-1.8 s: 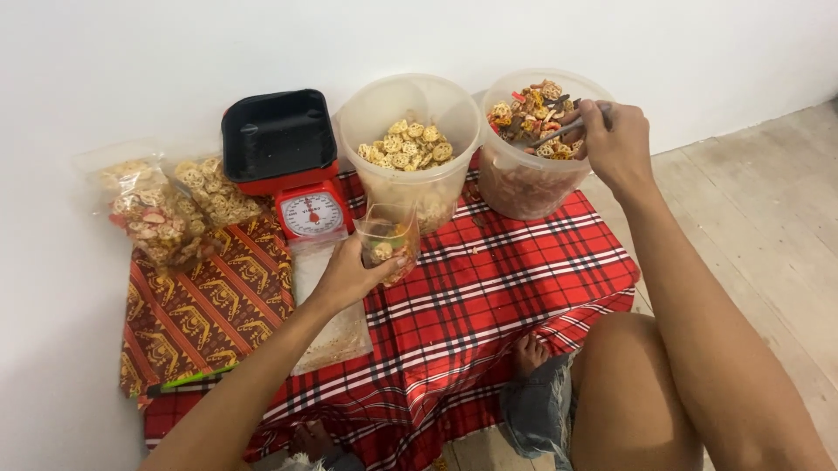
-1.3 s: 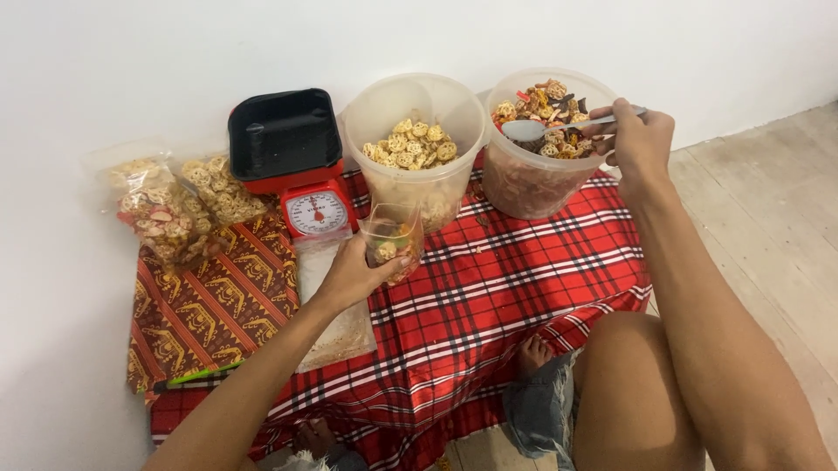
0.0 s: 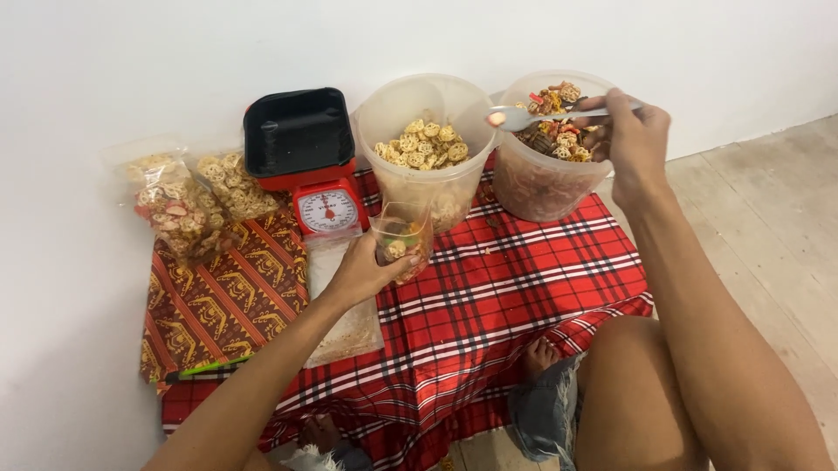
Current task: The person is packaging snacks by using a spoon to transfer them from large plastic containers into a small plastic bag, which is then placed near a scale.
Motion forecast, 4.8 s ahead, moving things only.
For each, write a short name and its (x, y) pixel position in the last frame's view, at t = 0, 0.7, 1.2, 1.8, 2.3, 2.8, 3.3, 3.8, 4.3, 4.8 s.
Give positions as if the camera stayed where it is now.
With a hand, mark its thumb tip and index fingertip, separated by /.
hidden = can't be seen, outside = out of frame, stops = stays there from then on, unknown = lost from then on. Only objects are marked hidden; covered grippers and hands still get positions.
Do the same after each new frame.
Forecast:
metal spoon: (557, 115) (554, 88) (578, 126) (582, 121) (491, 141) (421, 215) (424, 199) (564, 88) (572, 133) (591, 116)
left hand: (413, 264)/(403, 227) (413, 265)/(403, 241) (409, 264)/(402, 234) (412, 264)/(402, 232) (414, 265)/(403, 232) (414, 265)/(402, 237) (416, 266)/(402, 241) stops
right hand: (613, 94)/(588, 103) (606, 68)/(584, 75) (620, 104)/(603, 114) (641, 102)/(612, 111) (540, 110)/(516, 120) (429, 191)/(425, 208) (434, 180)/(434, 194) (612, 67)/(591, 75) (603, 102)/(583, 122) (642, 101)/(618, 108)

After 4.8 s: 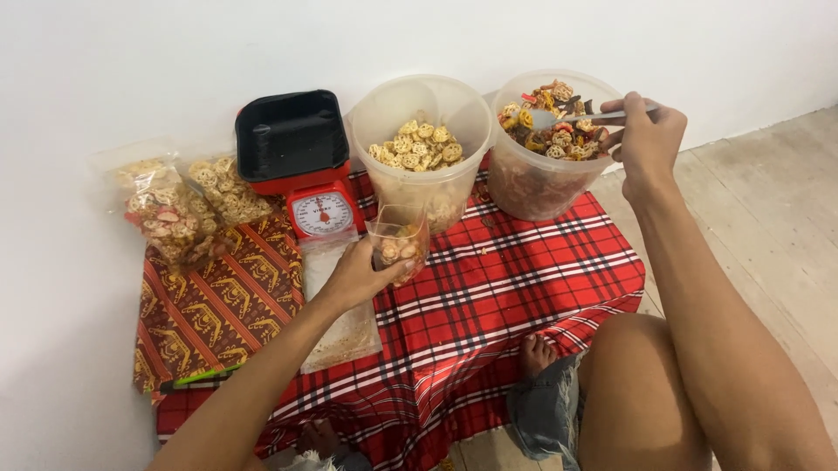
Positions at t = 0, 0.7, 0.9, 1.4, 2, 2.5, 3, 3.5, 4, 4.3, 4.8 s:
metal spoon: (580, 116) (471, 151) (439, 167) (406, 196) (397, 219) (395, 224) (394, 198) (399, 209) (417, 228) (514, 106) (567, 142)
left hand: (409, 268)/(396, 247) (408, 268)/(395, 248) (410, 269)/(397, 248) (409, 271)/(397, 247) (409, 280)/(397, 261) (428, 270)/(371, 237) (423, 263)/(396, 254) (429, 270)/(397, 254) stops
right hand: (630, 100)/(606, 108) (517, 120)/(499, 133) (479, 132)/(459, 144) (417, 181)/(413, 190) (407, 202)/(410, 210) (394, 218)/(400, 221) (403, 177)/(402, 187) (412, 187)/(414, 196) (423, 219)/(431, 228) (562, 81)/(541, 88) (599, 110)/(582, 131)

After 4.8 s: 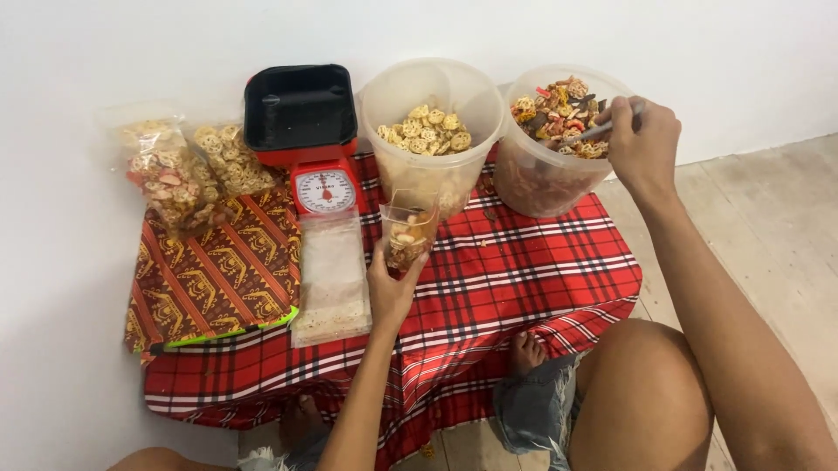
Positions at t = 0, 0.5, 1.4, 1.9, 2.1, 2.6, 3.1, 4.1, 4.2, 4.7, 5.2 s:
metal spoon: (583, 135) (592, 113) (591, 120) (581, 129) (590, 122) (594, 106) (489, 135) (441, 189) (442, 184) (421, 184) (415, 188)
left hand: (427, 257)/(401, 237) (425, 257)/(400, 237) (428, 257)/(402, 235) (429, 255)/(403, 238) (427, 258)/(403, 236) (427, 257)/(402, 235) (428, 256)/(401, 237) (431, 256)/(408, 240) (431, 252)/(407, 238) (439, 237)/(412, 214) (405, 239)/(402, 204)
right hand: (619, 103)/(599, 124) (650, 95)/(625, 107) (637, 97)/(617, 107) (620, 104)/(600, 117) (638, 103)/(618, 112) (648, 92)/(625, 100) (536, 102)/(515, 117) (442, 166)/(448, 175) (457, 152)/(451, 166) (428, 166)/(431, 178) (424, 168)/(424, 176)

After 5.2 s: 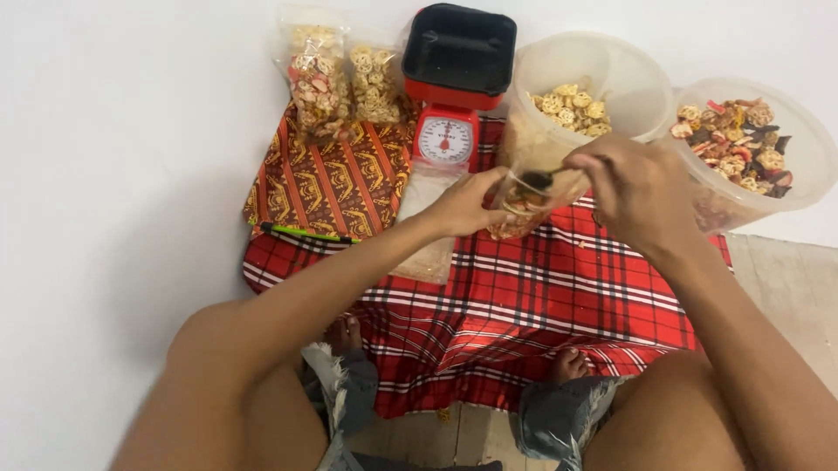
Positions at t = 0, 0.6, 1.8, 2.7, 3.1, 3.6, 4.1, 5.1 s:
metal spoon: (559, 170) (556, 158) (821, 137) (811, 128) (777, 154) (767, 159) (795, 154) (589, 159)
left hand: (509, 218)/(519, 183) (488, 191)/(490, 185) (506, 225)/(511, 195) (504, 221)/(514, 185) (508, 230)/(523, 192) (514, 229)/(525, 195) (516, 239)/(516, 189) (528, 240)/(528, 189)
right hand: (579, 153)/(573, 162) (581, 153)/(580, 160) outside outside outside/(817, 146) (823, 145)/(790, 158) outside (602, 155)/(590, 173)

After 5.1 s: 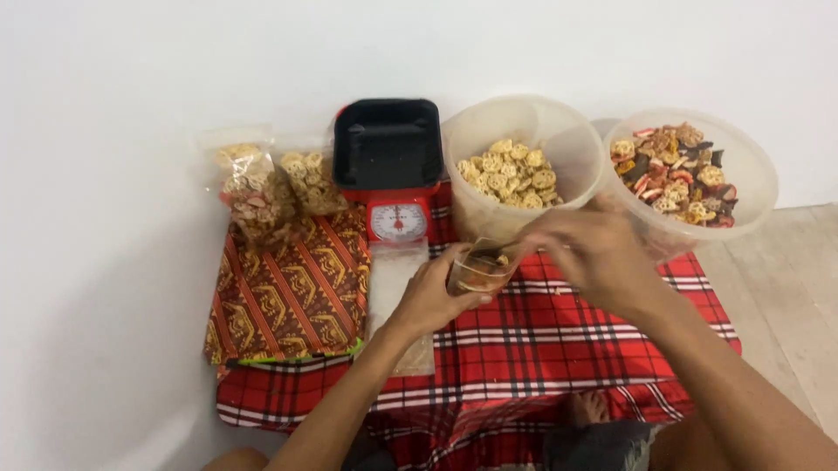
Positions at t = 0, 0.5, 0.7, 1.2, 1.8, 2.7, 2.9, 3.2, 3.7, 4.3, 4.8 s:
metal spoon: (513, 242) (508, 221) (494, 240) (489, 243) (621, 150) (719, 157) (711, 144) (594, 160) (516, 211) (501, 235) (516, 216)
left hand: (488, 303)/(475, 250) (485, 299)/(474, 248) (483, 299)/(472, 251) (480, 293)/(475, 249) (472, 294)/(469, 270) (473, 290)/(468, 271) (470, 291)/(469, 270) (473, 292)/(471, 269) (476, 292)/(464, 264) (480, 292)/(472, 258) (481, 289)/(472, 263)
right hand: (523, 239)/(519, 251) (533, 210)/(524, 219) (503, 228)/(501, 236) (501, 233)/(504, 242) (707, 127)/(667, 143) (790, 137)/(757, 149) (796, 119)/(757, 134) (654, 124)/(629, 141) (548, 186)/(536, 201) (511, 225)/(505, 235) (543, 197)/(530, 206)

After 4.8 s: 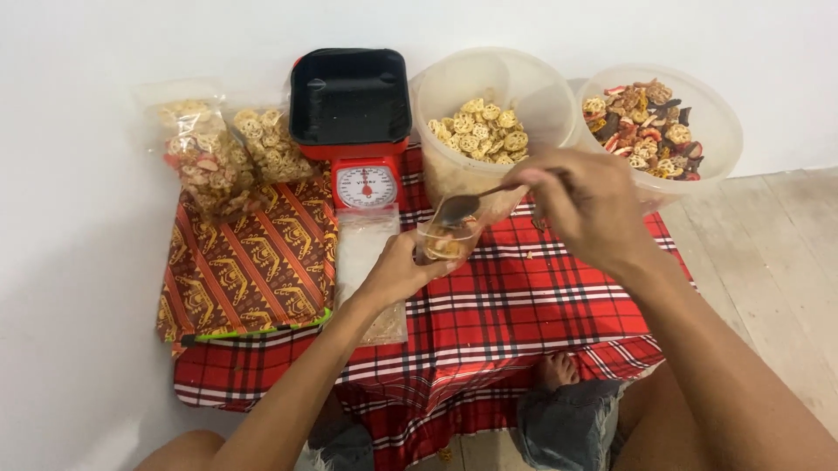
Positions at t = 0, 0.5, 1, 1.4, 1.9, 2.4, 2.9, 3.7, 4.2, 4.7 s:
metal spoon: (492, 192) (483, 206) (472, 221) (716, 103) (659, 136) (668, 116) (519, 154) (504, 164) (648, 150) (681, 144)
left hand: (458, 270)/(450, 244) (470, 266)/(452, 238) (474, 260)/(458, 237) (466, 262)/(457, 243) (453, 269)/(445, 239) (457, 269)/(447, 238) (456, 268)/(449, 240) stops
right hand: (520, 173)/(507, 182) (499, 187)/(491, 194) (476, 202)/(478, 195) (782, 57)/(753, 71) (708, 100)/(684, 119) (749, 88)/(714, 104) (566, 101)/(547, 125) (549, 140)/(513, 150) (697, 117)/(673, 139) (749, 125)/(717, 135)

